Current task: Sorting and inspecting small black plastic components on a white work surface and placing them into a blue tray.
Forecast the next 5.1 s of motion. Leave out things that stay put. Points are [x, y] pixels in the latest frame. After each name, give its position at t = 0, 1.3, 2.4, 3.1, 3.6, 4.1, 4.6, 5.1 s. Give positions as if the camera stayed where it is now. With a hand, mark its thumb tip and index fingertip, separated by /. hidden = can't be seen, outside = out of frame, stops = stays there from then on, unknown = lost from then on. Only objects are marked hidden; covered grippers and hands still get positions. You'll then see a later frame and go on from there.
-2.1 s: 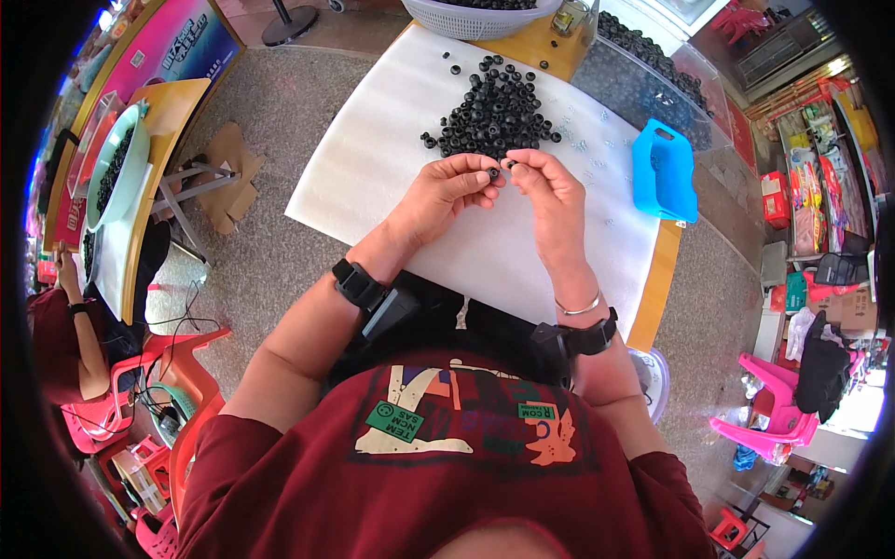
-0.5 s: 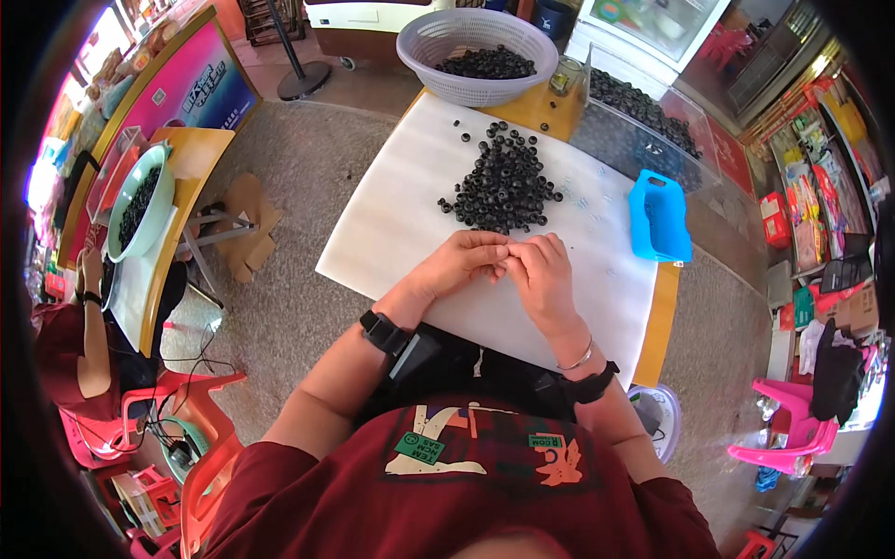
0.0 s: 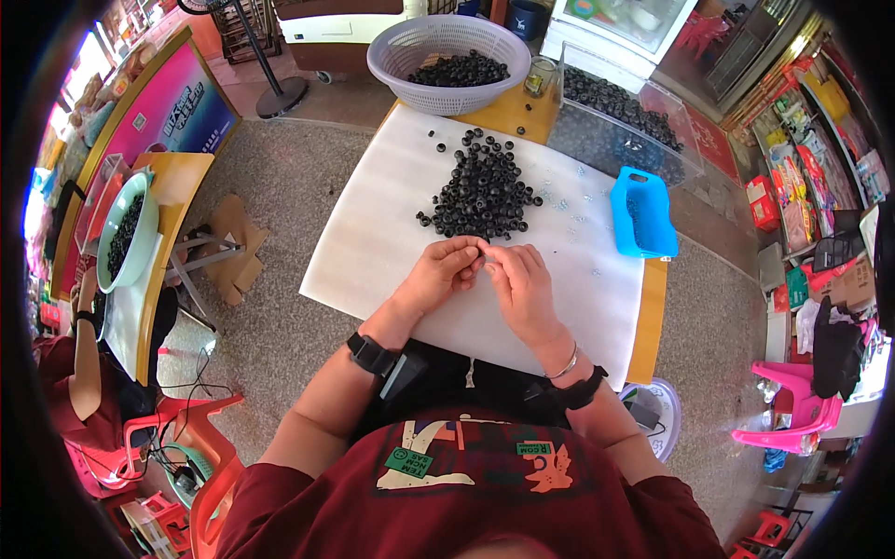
black plastic wheel: hidden hidden [478, 253] [480, 254] [488, 253] [492, 270] [483, 249] [487, 249]
left hand: [473, 249]/[488, 249] [477, 247]/[493, 240] [473, 252]/[480, 245] [475, 253]/[485, 246] [481, 253]/[492, 246] [489, 271]/[499, 266] [476, 247]/[488, 242] [479, 247]/[490, 243]
right hand: [492, 268]/[491, 250] [539, 236]/[541, 229] [491, 260]/[487, 247] [596, 271]/[601, 264] [508, 263]/[511, 258] [498, 271]/[507, 272] [511, 238]/[516, 234] [510, 248]/[509, 240]

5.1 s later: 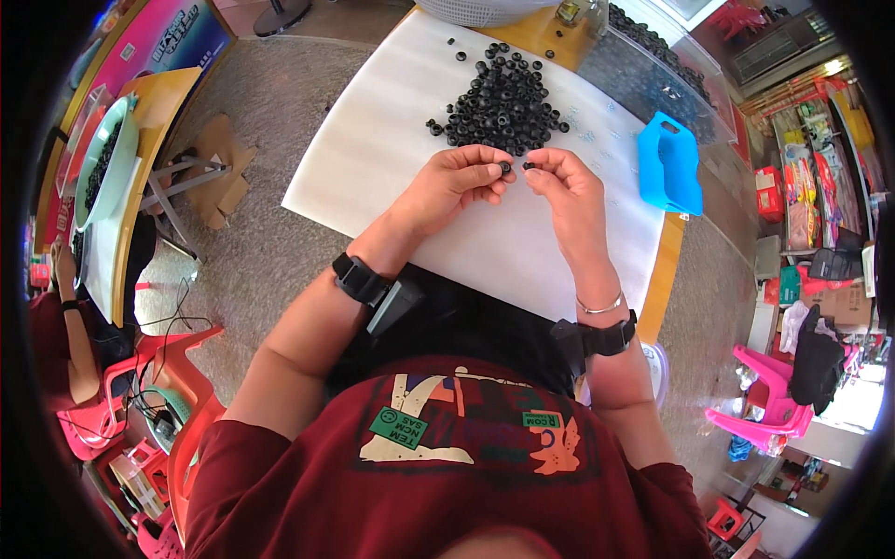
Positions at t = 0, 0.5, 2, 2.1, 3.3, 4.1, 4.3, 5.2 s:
left hand: [496, 165]/[509, 162] [497, 167]/[509, 164] [500, 166]/[511, 167] [500, 166]/[511, 167] [498, 183]/[514, 183] [495, 178]/[505, 161] [499, 171]/[512, 159] [494, 162]/[511, 158]
right hand: [531, 171]/[530, 161] [523, 175]/[519, 165] [529, 175]/[525, 165] [529, 175]/[525, 165] [509, 197]/[510, 184] [505, 190]/[505, 174] [562, 138]/[564, 124] [542, 146]/[544, 133]

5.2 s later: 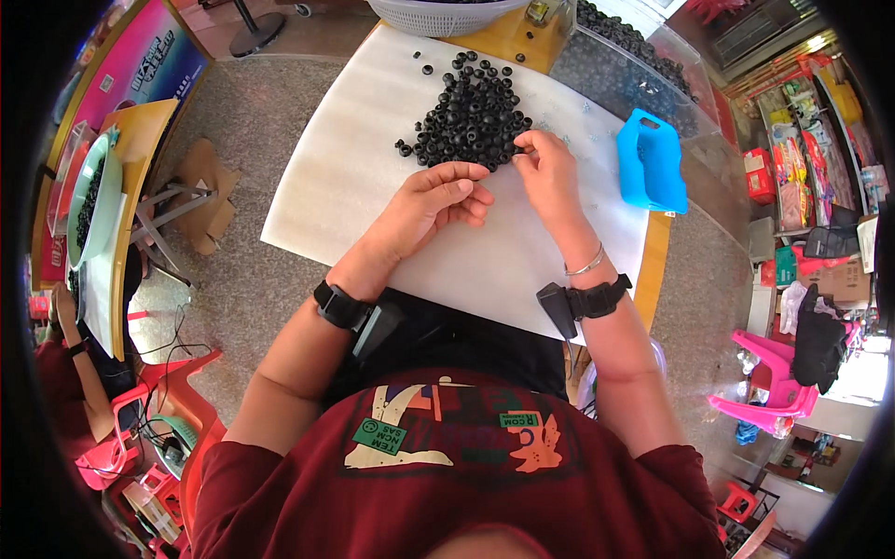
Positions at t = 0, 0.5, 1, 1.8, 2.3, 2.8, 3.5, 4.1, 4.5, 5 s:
black plastic wheel: [517, 150] [486, 178] [476, 182] [475, 198] [474, 193] [471, 190] [476, 190] stops
left hand: [466, 181]/[485, 174] [468, 182]/[482, 172] [470, 185]/[478, 177] [469, 198]/[475, 193] [465, 192]/[474, 187] [463, 189]/[473, 183] [467, 187]/[479, 181] stops
right hand: [517, 157]/[519, 143] [494, 185]/[492, 174] [484, 189]/[483, 182] [486, 205]/[488, 197] [524, 200]/[523, 192] [585, 198]/[589, 197] [553, 183]/[557, 181] [490, 195]/[494, 189] [548, 177]/[550, 171] [524, 197]/[521, 190]

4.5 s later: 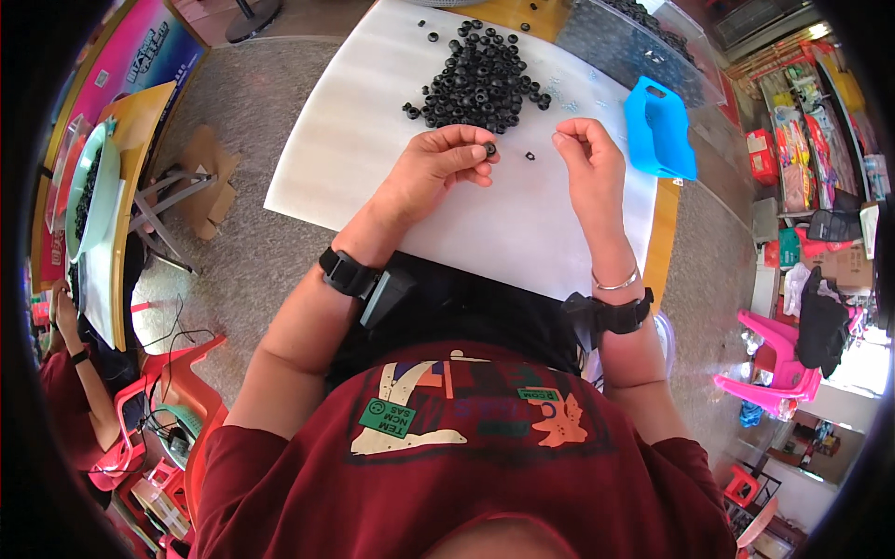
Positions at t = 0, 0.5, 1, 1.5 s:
small black plastic cap: [530, 155] [530, 156] [492, 141] hidden
right hand: [558, 139]/[560, 133] [533, 161]/[530, 153] [500, 146]/[499, 139] [502, 161]/[507, 148]

